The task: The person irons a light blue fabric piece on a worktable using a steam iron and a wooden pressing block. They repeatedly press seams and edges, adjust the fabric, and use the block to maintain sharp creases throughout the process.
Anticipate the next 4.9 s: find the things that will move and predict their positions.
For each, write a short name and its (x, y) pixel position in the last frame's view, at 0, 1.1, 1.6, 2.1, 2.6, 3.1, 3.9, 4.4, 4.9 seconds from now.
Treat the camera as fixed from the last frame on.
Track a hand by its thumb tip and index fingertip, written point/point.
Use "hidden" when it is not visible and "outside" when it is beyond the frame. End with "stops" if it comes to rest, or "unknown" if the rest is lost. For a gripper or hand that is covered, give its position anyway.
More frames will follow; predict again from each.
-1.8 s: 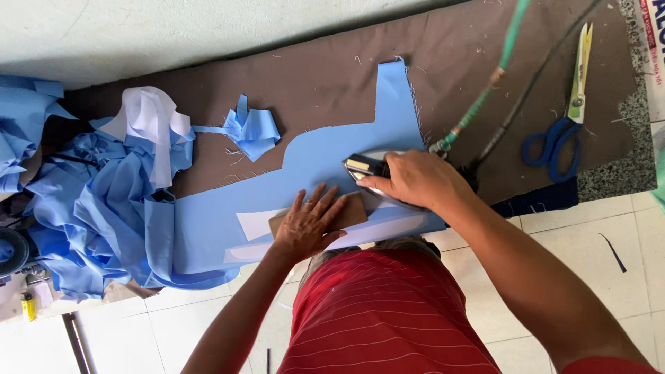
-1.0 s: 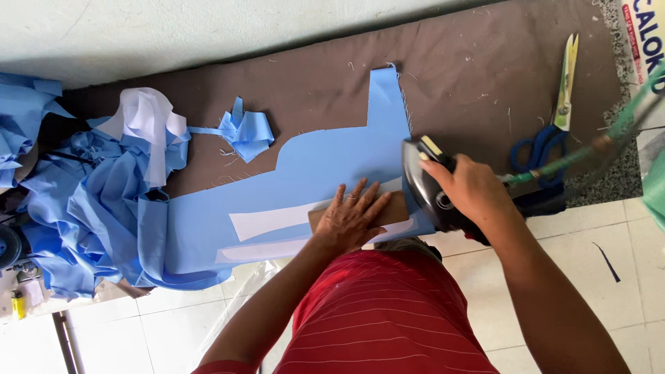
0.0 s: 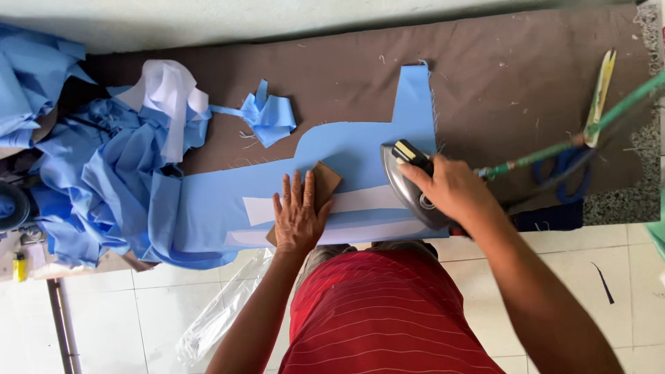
black and silver steam iron: (424, 189) (249, 199) (255, 219) (324, 196) (394, 195) (426, 205) (419, 186) (370, 195) (337, 199)
wooden pressing block: (304, 204) (190, 213) (190, 215) (203, 202) (274, 212) (284, 215) (315, 205) (252, 218) (248, 217)
left hand: (333, 205)/(309, 172) (189, 203)/(174, 193) (197, 203)/(175, 196) (224, 203)/(193, 183) (300, 229)/(292, 191) (307, 232)/(304, 195) (340, 221)/(339, 186) (278, 229)/(266, 195) (273, 232)/(267, 198)
right hand: (404, 167)/(436, 174) (202, 218)/(239, 204) (209, 234)/(250, 220) (290, 196)/(325, 194) (375, 194)/(407, 184) (409, 238)/(435, 218) (398, 191)/(426, 184) (343, 220)/(371, 203) (301, 203)/(332, 203)

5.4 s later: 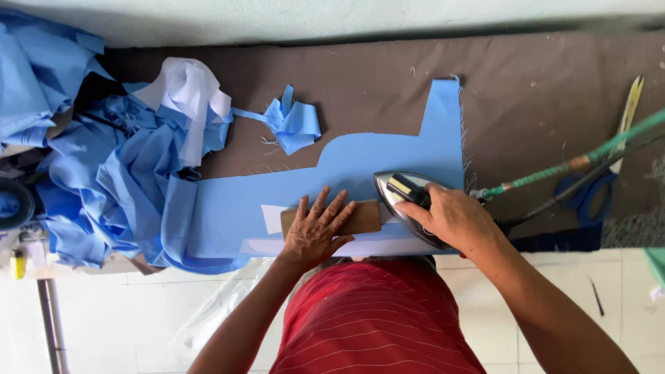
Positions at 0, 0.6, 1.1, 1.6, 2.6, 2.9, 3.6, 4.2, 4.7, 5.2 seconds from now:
black and silver steam iron: (421, 210) (476, 177) (495, 185) (386, 238) (265, 230) (267, 229) (340, 234) (283, 229) (290, 234) (291, 228)
wooden pressing block: (330, 220) (410, 227) (389, 223) (245, 230) (207, 216) (207, 216) (207, 216) (207, 216) (205, 214) (214, 250)
left hand: (354, 239)/(356, 203) (441, 239)/(432, 202) (417, 229)/(398, 195) (265, 222)/(235, 205) (251, 269)/(218, 269) (299, 255)/(270, 246) (281, 247)/(271, 231) (300, 296)/(286, 291) (232, 217)/(206, 203) (234, 241)/(200, 234)
right hand: (402, 208)/(431, 202) (451, 173)/(483, 161) (466, 170)/(505, 183) (364, 252)/(389, 227) (232, 244)/(257, 218) (231, 243)/(255, 215) (305, 243)/(333, 220) (246, 244)/(272, 216) (257, 246)/(282, 221) (251, 238)/(281, 216)

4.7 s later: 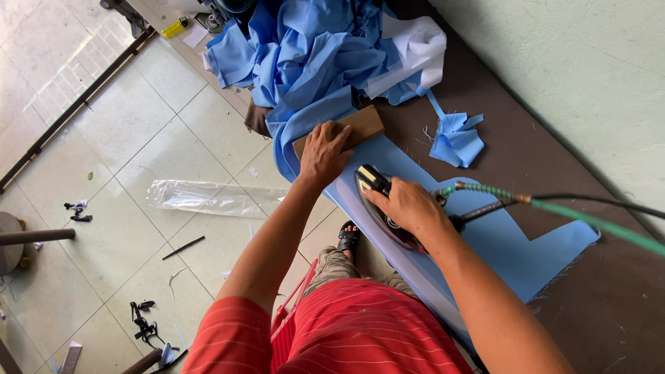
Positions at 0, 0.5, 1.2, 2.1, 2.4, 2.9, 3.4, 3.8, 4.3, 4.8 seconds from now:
black and silver steam iron: (393, 208) (398, 204) (403, 216) (434, 245) (409, 204) (395, 197) (398, 212) (464, 277) (524, 323) (536, 339)
wooden pressing block: (339, 134) (317, 161) (320, 149) (328, 147) (323, 144) (322, 143) (323, 143) (357, 182) (429, 256) (372, 197)
left hand: (351, 154)/(349, 128) (335, 170)/(324, 142) (336, 161)/(324, 131) (344, 158)/(336, 130) (340, 154)/(331, 124) (338, 152)/(329, 123) (341, 150)/(332, 122) (356, 202)/(380, 167) (422, 286)/(457, 263) (382, 220)/(390, 186)
right hand: (369, 191)/(392, 194) (370, 181)/(395, 190) (380, 197)/(404, 204) (412, 232)/(435, 240) (390, 177)/(410, 189) (363, 177)/(389, 186) (366, 188)/(391, 200) (448, 263)/(468, 276) (525, 294)/(535, 313) (528, 318)/(538, 336)

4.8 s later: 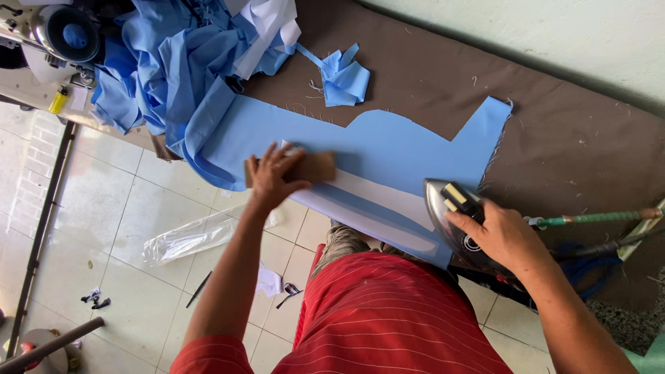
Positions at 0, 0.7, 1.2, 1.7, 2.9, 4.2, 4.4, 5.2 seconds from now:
black and silver steam iron: (470, 229) (346, 189) (281, 161) (312, 173) (458, 215) (565, 152) stops
wooden pressing block: (291, 169) (233, 146) (225, 147) (234, 147) (365, 192) (256, 151) (270, 156) (342, 181)
left hand: (310, 185)/(303, 152) (254, 137)/(221, 126) (242, 147)/(214, 130) (251, 158)/(238, 123) (368, 217)/(392, 185) (271, 167)/(269, 131) (284, 176)/(287, 139) (352, 201)/(359, 167)
right hand: (451, 213)/(476, 225) (317, 184)/(346, 183) (248, 153)/(278, 151) (280, 168)/(314, 164) (444, 190)/(472, 202) (575, 163)/(591, 167) (560, 208)/(599, 213) (486, 244)/(496, 243)

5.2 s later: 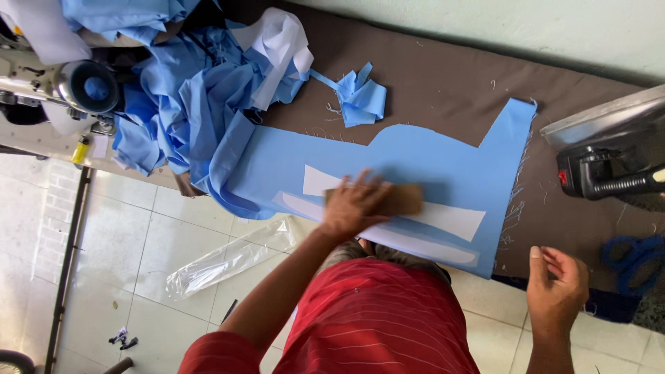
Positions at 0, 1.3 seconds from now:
wooden pressing block: (373, 201) (385, 104)
left hand: (386, 220)/(390, 185) (391, 122)/(407, 101)
right hand: (537, 251)/(546, 250) (472, 253)/(477, 254)

